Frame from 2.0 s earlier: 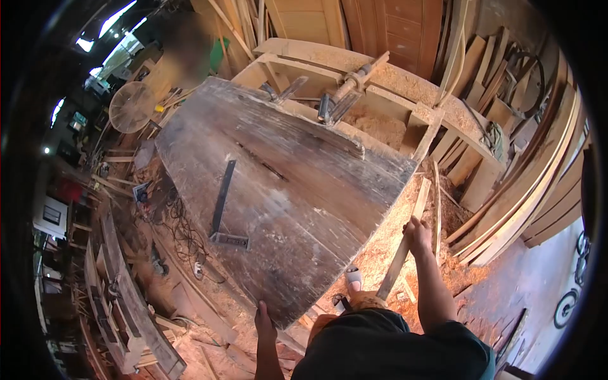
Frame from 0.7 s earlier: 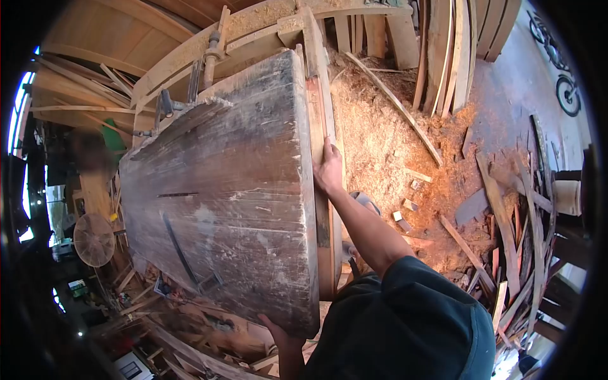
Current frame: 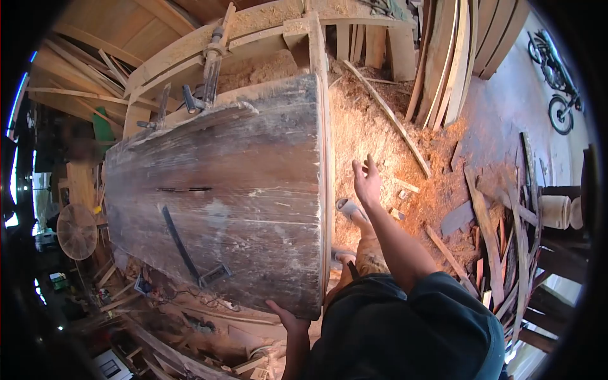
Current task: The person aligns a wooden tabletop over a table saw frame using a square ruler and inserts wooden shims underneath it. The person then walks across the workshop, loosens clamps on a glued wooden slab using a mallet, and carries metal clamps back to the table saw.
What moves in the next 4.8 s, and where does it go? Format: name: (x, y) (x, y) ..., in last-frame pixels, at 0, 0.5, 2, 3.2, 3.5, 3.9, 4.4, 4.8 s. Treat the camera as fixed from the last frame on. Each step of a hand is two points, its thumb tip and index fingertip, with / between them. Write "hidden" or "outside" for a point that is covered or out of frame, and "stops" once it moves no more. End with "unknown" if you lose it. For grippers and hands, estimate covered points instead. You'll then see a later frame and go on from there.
dark weathered wooden tabletop: (223, 195) (197, 223) (194, 249) (194, 249) (194, 249) (194, 249) (194, 249) (238, 155)
metal square ruler: (188, 261) (188, 261) (118, 185) (204, 263) (222, 266) stops
left hand: (266, 303)/(284, 291) (259, 306)/(279, 291) (228, 291)/(227, 298) (227, 301)/(230, 300) (226, 308)/(228, 303) (227, 296)/(233, 292) (259, 285)/(243, 296) (317, 172)/(290, 161)
right hand: (354, 161)/(369, 155) (273, 221)/(269, 203) (106, 204)/(108, 197) (222, 290)/(210, 275) (243, 286)/(230, 281) (332, 215)/(331, 204) (432, 219)/(435, 217) (405, 185)/(406, 188)

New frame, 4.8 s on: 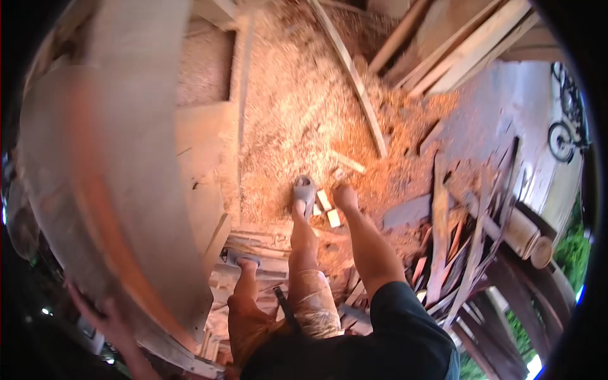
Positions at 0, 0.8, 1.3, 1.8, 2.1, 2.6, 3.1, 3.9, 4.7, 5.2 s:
dark weathered wooden tabletop: (62, 199) (58, 206) (55, 211) (68, 229) (71, 229) (65, 236) (65, 232) (67, 233) (60, 265) (70, 287)
short pale wooden shim: (348, 161) (340, 165) (332, 169) (321, 226) (272, 269) (166, 272) (152, 255) hidden hidden hidden

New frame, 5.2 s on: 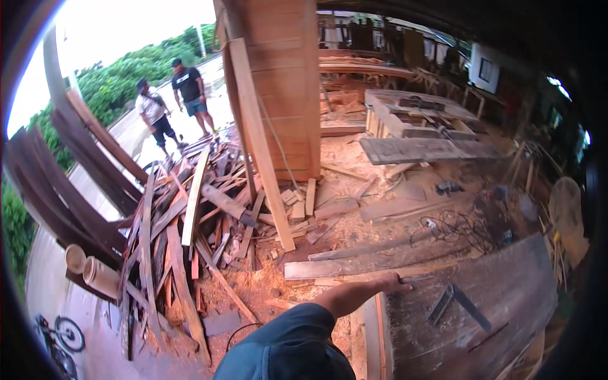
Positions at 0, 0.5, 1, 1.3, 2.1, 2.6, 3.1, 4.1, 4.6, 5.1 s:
dark weathered wooden tabletop: (475, 318) (475, 317) (470, 328) (469, 328) (468, 328) (472, 329) (472, 328) (462, 316) stops
metal square ruler: (461, 298) (461, 298) (461, 298) (461, 298) (461, 298) (461, 298) (461, 298) (488, 298) (540, 318) (534, 314)
left hand: (412, 289)/(396, 285) (411, 290)/(399, 284) (412, 288)/(403, 284) (412, 288)/(398, 283) (408, 281)/(396, 280) (408, 281)/(394, 279) (407, 280)/(394, 278) (440, 315)/(443, 306) (436, 321)/(440, 312) (434, 323)/(437, 315)
right hand: (455, 372)/(464, 371) outside unknown

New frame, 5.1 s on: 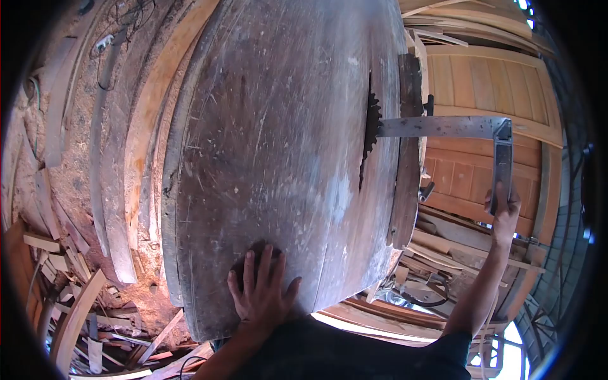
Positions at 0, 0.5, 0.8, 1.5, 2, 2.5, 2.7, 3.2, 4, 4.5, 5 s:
dark weathered wooden tabletop: (299, 152) (299, 152) (299, 152) (299, 152) (299, 152) (299, 152) (299, 152) (346, 171) (335, 173) (327, 156) (318, 147)
metal square ruler: (470, 126) (468, 130) (469, 131) (472, 134) (476, 141) (366, 178) (354, 169) stops
short pale wooden shim: hidden hidden hidden hidden hidden hidden hidden hidden (332, 302) (329, 335) hidden
left hand: (295, 280)/(279, 259) (294, 281)/(279, 258) (294, 280)/(280, 258) (371, 198)/(369, 159) (376, 194)/(374, 154) (309, 274)/(316, 247) (227, 313)/(201, 295) (212, 294)/(207, 275) (230, 311)/(213, 290) (218, 288)/(212, 274) (220, 297)/(211, 277)
right hand: (501, 182)/(494, 186) (501, 187)/(494, 192) (501, 189)/(493, 194) (499, 190)/(492, 196) (498, 199)/(492, 204) (388, 248)/(404, 230) (377, 243)/(391, 226) (362, 303)/(364, 301) (313, 305)/(315, 309) (314, 340)/(315, 341) (344, 305)/(344, 304)

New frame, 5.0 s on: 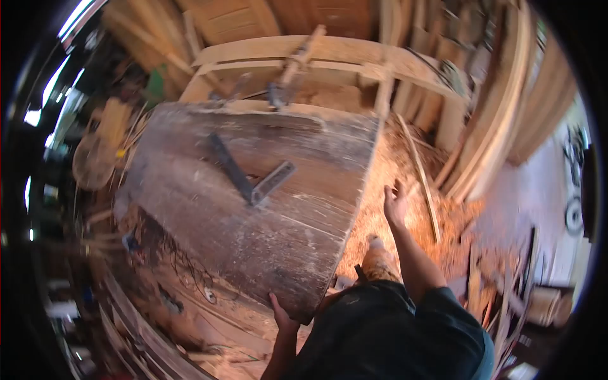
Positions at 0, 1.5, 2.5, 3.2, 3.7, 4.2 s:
dark weathered wooden tabletop: (247, 195) (244, 189) (244, 143) stops
metal square ruler: (243, 186) (280, 251) (277, 243) stops
left hand: (269, 295)/(285, 289) (271, 298)/(273, 301) (273, 309)/(286, 309) (322, 366)/(320, 360) (308, 371)/(311, 369) (219, 342)/(225, 341)
right hand: (387, 186)/(396, 179) (324, 247)/(312, 231) outside outside (202, 302)/(192, 292) (194, 269)/(182, 251)

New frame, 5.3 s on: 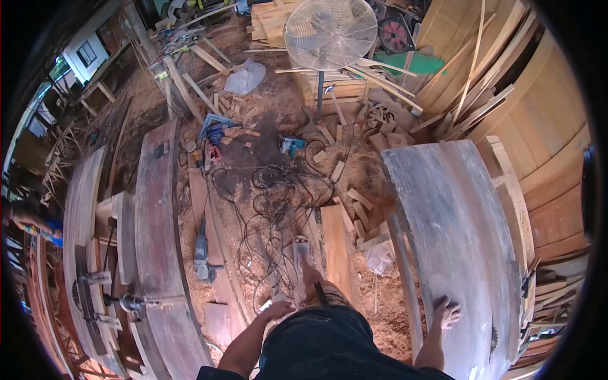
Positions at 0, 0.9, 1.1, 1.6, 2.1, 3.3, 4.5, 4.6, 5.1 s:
left hand: (293, 309)/(291, 308) (244, 171)/(242, 171) (234, 146)/(235, 151) (223, 120)/(222, 123) (221, 97)/(221, 100) (238, 86)/(236, 88) (233, 83)/(231, 89) (236, 79)/(235, 85) (244, 62)/(240, 66)
right hand: (447, 299)/(459, 305) (354, 175)/(360, 172) (281, 148)/(283, 151) (278, 138)/(281, 142) (279, 112)/(281, 116) (237, 118)/(237, 126) (274, 104)/(272, 104) (276, 96)/(274, 97) (277, 95)/(276, 96)

